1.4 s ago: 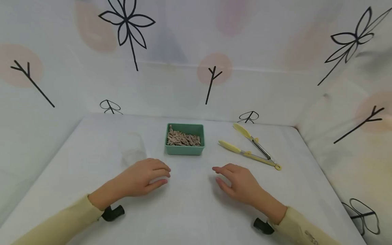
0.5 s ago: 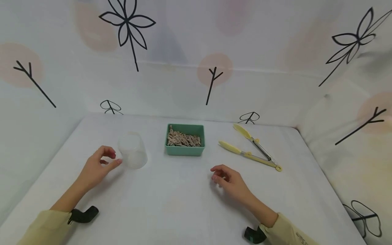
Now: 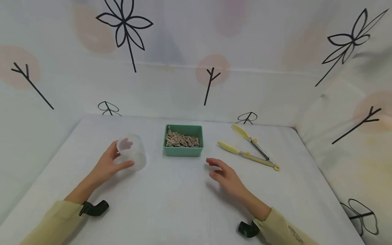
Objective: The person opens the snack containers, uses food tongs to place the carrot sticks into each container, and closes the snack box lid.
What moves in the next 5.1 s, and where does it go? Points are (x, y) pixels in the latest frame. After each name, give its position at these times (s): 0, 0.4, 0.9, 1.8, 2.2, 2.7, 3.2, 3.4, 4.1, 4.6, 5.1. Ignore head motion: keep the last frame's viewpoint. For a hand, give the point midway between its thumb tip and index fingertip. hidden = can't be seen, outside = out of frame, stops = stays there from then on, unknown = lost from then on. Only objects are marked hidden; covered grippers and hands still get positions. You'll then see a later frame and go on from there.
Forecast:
clear plastic jar: (132, 154) (146, 160) (178, 170) (184, 174) (186, 176) (187, 179) (189, 183) (186, 179) stops
clear round lid: (129, 144) (145, 149) (179, 162) (197, 169) (198, 171) (201, 174) (204, 181) (203, 176) (200, 176) stops
left hand: (136, 152) (150, 158) (181, 170) (195, 172) (200, 173) (203, 177) (203, 183) (200, 180) (196, 179) stops
right hand: (214, 167) (207, 163) (202, 160) (199, 162) (201, 160) (204, 164) (206, 175) (204, 169) (203, 175) (205, 168) (205, 168)

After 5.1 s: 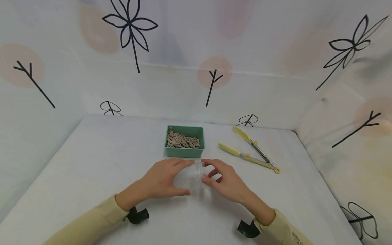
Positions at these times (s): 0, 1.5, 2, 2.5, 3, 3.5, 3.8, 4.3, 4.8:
clear plastic jar: (186, 178) (184, 178) (182, 172) (166, 168) (148, 164) (147, 162) (148, 161) (156, 163) (156, 163)
clear round lid: (202, 176) (203, 176) (214, 178) (232, 178) (247, 177) stops
left hand: (198, 178) (195, 178) (189, 169) (171, 165) (155, 160) (153, 158) (154, 157) (163, 159) (163, 158)
right hand: (206, 169) (208, 173) (217, 175) (232, 176) (247, 175) (253, 169) (264, 160) (263, 156) (259, 154)

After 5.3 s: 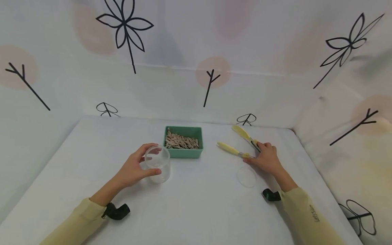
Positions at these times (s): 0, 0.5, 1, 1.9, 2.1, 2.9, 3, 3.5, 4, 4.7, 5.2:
yellow food tongs: (247, 149) (242, 140) (220, 139) (200, 138) (200, 139) (204, 138) (206, 137) (209, 133) (205, 132) (195, 144) (195, 143)
bunch of brown snack sticks: hidden hidden hidden hidden hidden (175, 138) (177, 136) (178, 130) (172, 129) (158, 149) (159, 172)
right hand: (258, 152) (252, 148) (232, 147) (208, 142) (209, 145) (214, 141) (215, 140) (218, 136) (217, 137) (209, 151) (208, 150)

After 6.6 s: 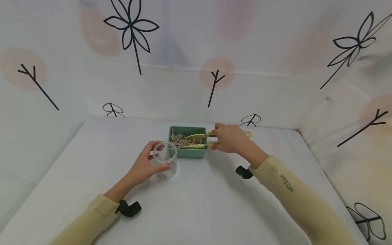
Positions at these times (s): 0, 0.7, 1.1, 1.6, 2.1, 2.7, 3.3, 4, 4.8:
yellow food tongs: (209, 140) (210, 134) (209, 130) (208, 127) (200, 133) (197, 146) (197, 146) (209, 137) (208, 138)
bunch of brown snack sticks: hidden (183, 136) (183, 130) (181, 128) (169, 135) (166, 152) (165, 152) hidden hidden
right hand: (217, 144) (220, 138) (220, 135) (219, 132) (212, 138) (209, 151) (209, 151) (220, 142) (216, 139)

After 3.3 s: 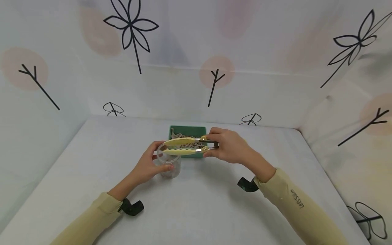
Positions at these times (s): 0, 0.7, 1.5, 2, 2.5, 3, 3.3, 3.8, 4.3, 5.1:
yellow food tongs: (197, 146) (209, 136) (208, 138) (207, 137) (207, 137) (208, 138) (205, 136) (203, 135) (207, 133) (213, 126)
bunch of brown snack sticks: hidden hidden hidden hidden hidden hidden hidden (178, 140) (178, 136) (183, 127)
right hand: (209, 150) (220, 141) (216, 138) (213, 140) (214, 140) (215, 140) (212, 138) (211, 137) (216, 135) (223, 130)

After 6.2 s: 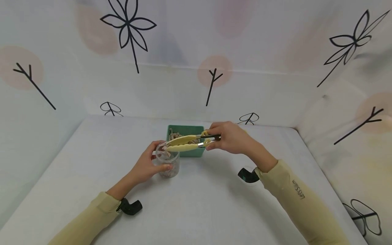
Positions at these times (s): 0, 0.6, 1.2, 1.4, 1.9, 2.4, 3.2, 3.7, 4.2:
yellow food tongs: (199, 142) (201, 140) (207, 132) (208, 134) (207, 135) (203, 135) (208, 130) (206, 128) (207, 126)
bunch of brown snack sticks: hidden hidden hidden hidden hidden hidden (180, 135) (178, 127) (178, 123)
right hand: (211, 144) (212, 143) (218, 134) (217, 135) (213, 136) (209, 137) (218, 133) (217, 130) (219, 128)

